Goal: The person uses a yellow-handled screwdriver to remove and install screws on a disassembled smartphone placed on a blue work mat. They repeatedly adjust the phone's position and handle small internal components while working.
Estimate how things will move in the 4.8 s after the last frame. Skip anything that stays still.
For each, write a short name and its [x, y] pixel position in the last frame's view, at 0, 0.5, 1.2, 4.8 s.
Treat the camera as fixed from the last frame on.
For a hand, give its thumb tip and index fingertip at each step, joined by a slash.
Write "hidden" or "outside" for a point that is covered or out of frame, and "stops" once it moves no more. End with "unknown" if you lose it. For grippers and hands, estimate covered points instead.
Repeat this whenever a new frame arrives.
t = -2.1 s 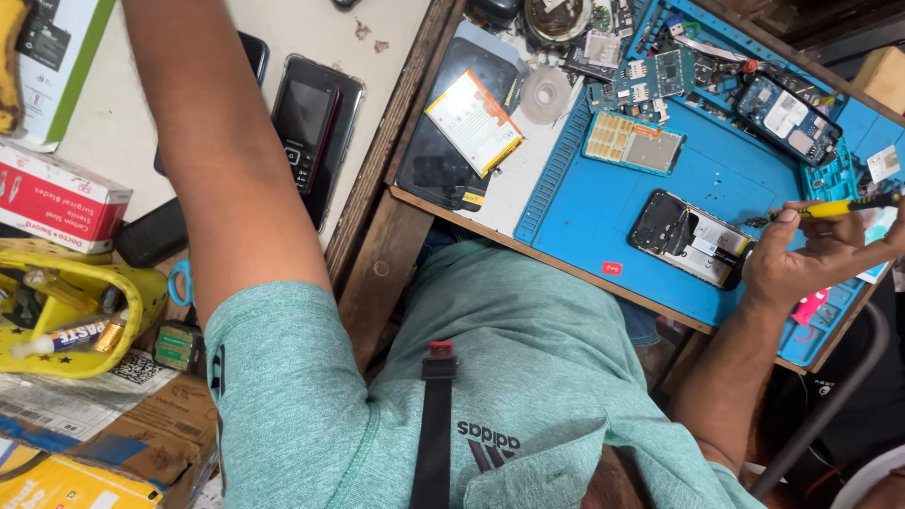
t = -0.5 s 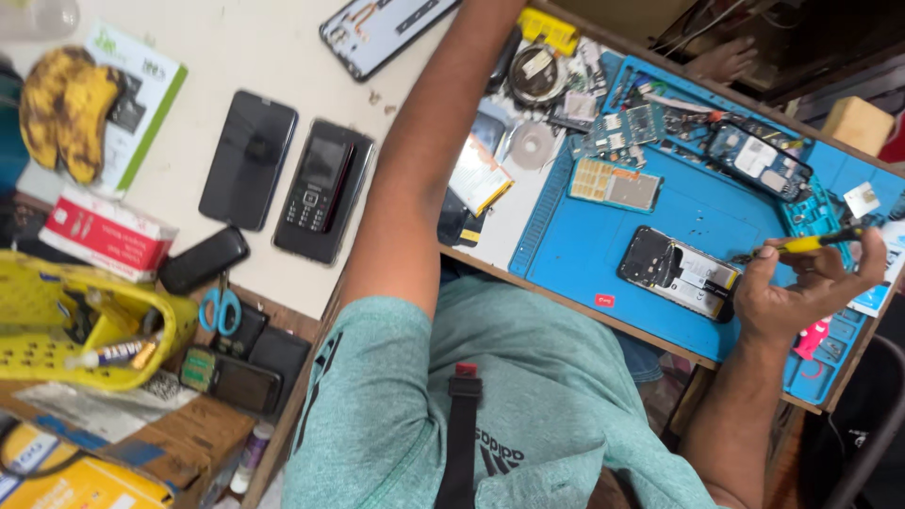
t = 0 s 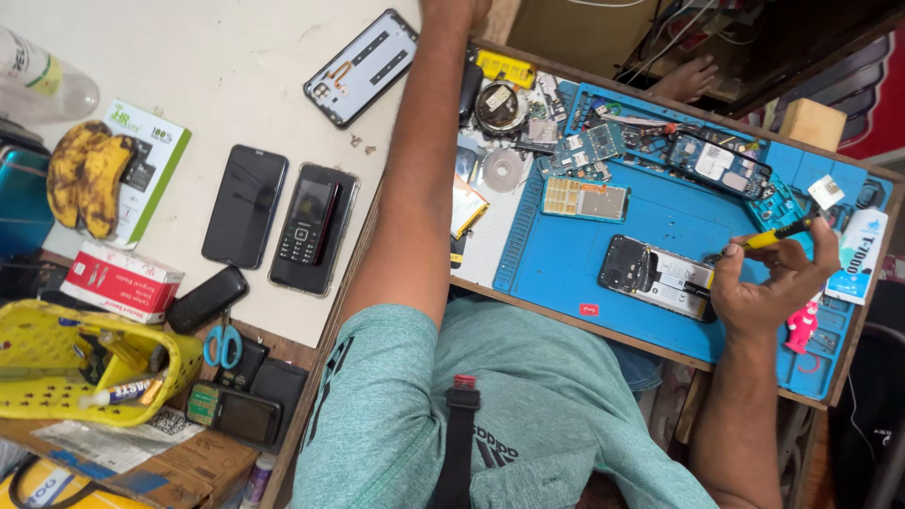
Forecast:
yellow-handled screwdriver: [761, 240] [783, 230] [787, 232] hidden
opened smartphone with exposed battery: [658, 279] [658, 279] [658, 279] [695, 277]
right hand: [737, 244]/[814, 229] [752, 232]/[847, 227] [753, 234]/[859, 236] unknown

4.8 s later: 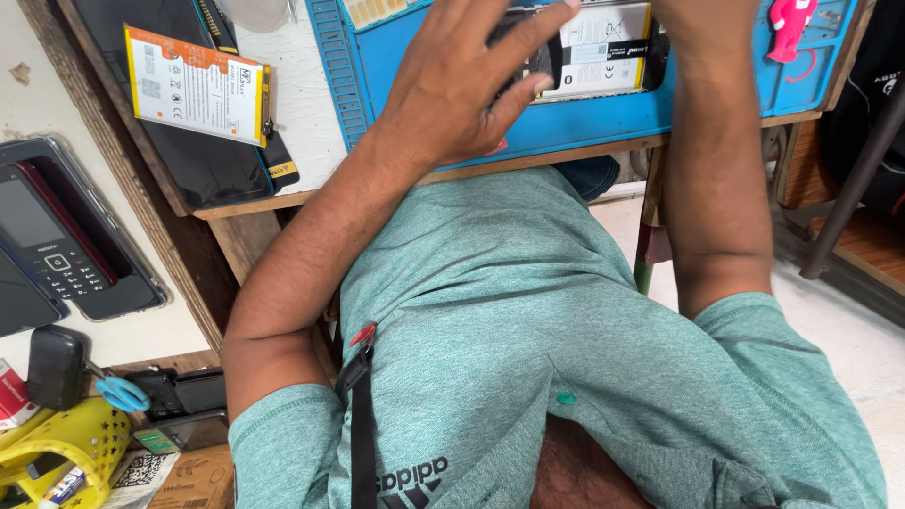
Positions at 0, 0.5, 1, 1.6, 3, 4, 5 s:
left hand: [536, 83]/[560, 10] [578, 5]/outside outside outside outside outside [596, 133]/[642, 42]

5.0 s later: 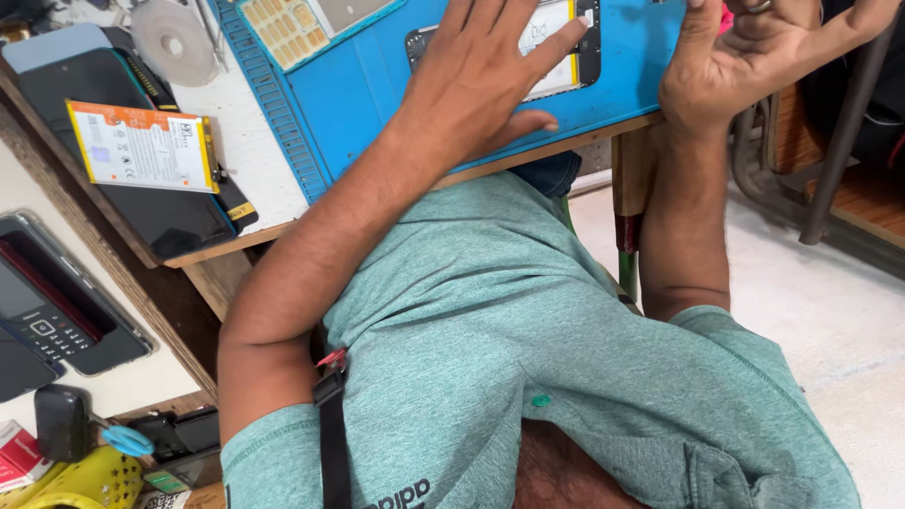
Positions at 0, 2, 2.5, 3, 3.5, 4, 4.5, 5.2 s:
opened smartphone with exposed battery: [506, 54] [472, 76] [474, 80] [477, 66] [468, 78] [465, 74] [466, 73] [466, 66]
left hand: [548, 124]/[580, 23] [531, 90]/[547, 24] [537, 96]/[552, 26] [533, 105]/[552, 27] [529, 120]/[543, 32] [528, 113]/[540, 20] [529, 107]/[551, 13] [533, 106]/[550, 25]
right hand: outside/[879, 3] [604, 10]/outside [587, 11]/[692, 0] [571, 33]/outside [547, 19]/outside outside [553, 1]/outside [557, 22]/outside

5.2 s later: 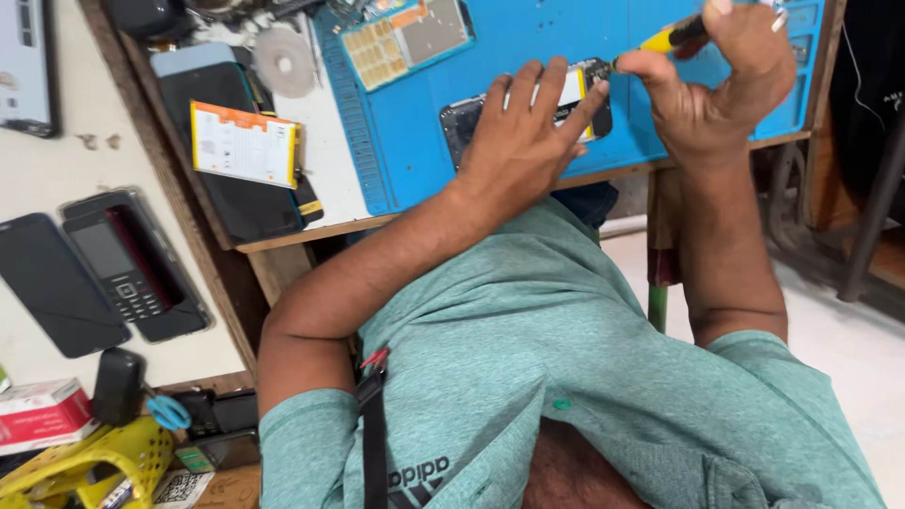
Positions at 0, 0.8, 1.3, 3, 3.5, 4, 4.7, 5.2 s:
yellow-handled screwdriver: [662, 41] [726, 44] [707, 63] hidden hidden [588, 26] outside [679, 1]
left hand: [580, 153]/[600, 88] [581, 163]/[592, 88] [579, 163]/[589, 83] [540, 172]/[535, 93] [541, 173]/[532, 90] [546, 155]/[531, 75] [558, 73]/[555, 55] [556, 70]/[561, 51]
right hand: [608, 81]/[696, 20] [700, 54]/[840, 13] [698, 85]/[791, 44] unknown

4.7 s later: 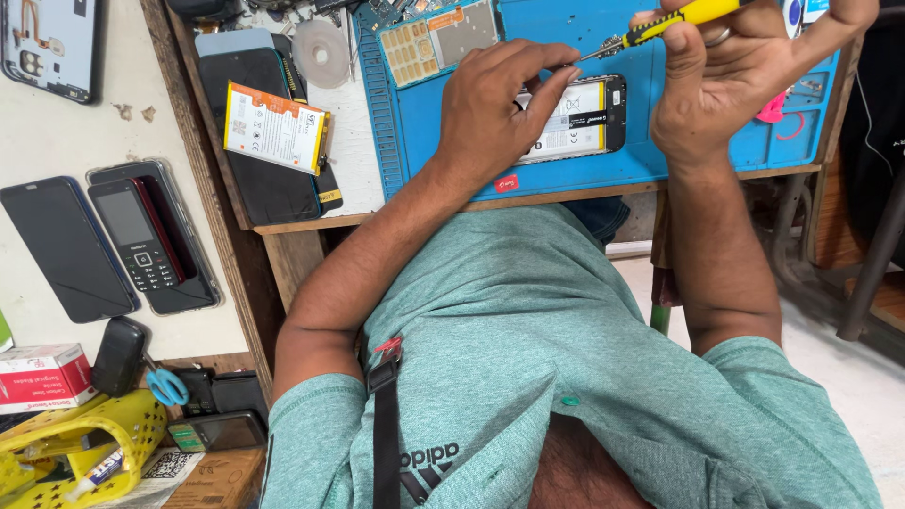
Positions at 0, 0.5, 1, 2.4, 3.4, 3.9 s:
yellow-handled screwdriver: [700, 11] [694, 18] [712, 59] [688, 38] [682, 33] [681, 24]
left hand: [574, 79]/[573, 61] [573, 75]/[579, 57] [580, 149]/[588, 140] [532, 113]/[531, 102] [528, 98]/[527, 85] [528, 90]/[526, 76]
right hand: [667, 24]/outside [679, 31]/outside [687, 67]/[798, 49] [643, 84]/[750, 35] [656, 68]/[738, 18] [667, 36]/outside

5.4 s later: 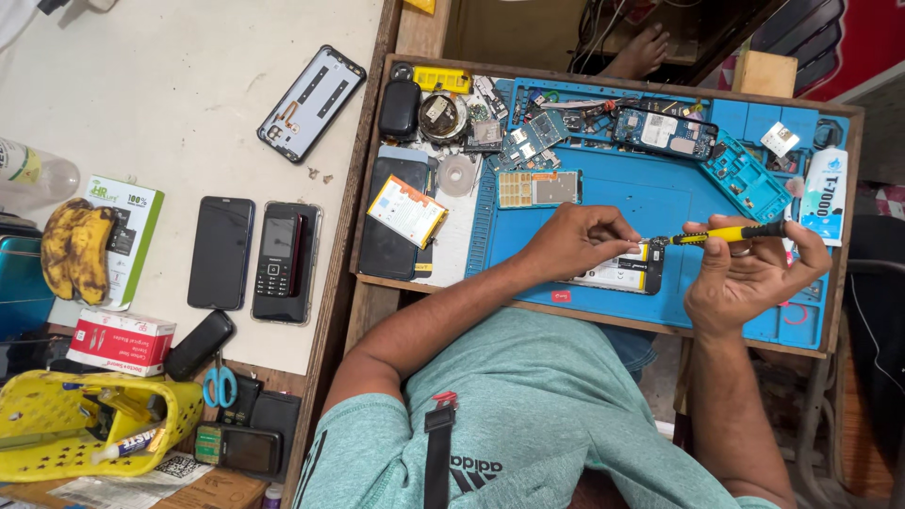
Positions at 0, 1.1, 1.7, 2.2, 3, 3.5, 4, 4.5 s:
yellow-handled screwdriver: [724, 235] [743, 236] [742, 234] [729, 238] [709, 239] [716, 243] [709, 244] [716, 249]
left hand: [632, 250]/[631, 243] [629, 245]/[621, 239] [636, 255]/[633, 248] [635, 254]/[632, 247] [634, 247]/[634, 237] [629, 249]/[622, 241] [634, 252]/[630, 242] [616, 262]/[623, 230]
right hand: [713, 232]/[777, 229] [725, 236]/[785, 230] [757, 233]/[860, 229] [727, 234]/[798, 230] [698, 241]/[761, 232] [693, 251]/[779, 247] [689, 251]/[772, 246] [685, 260]/[764, 253]

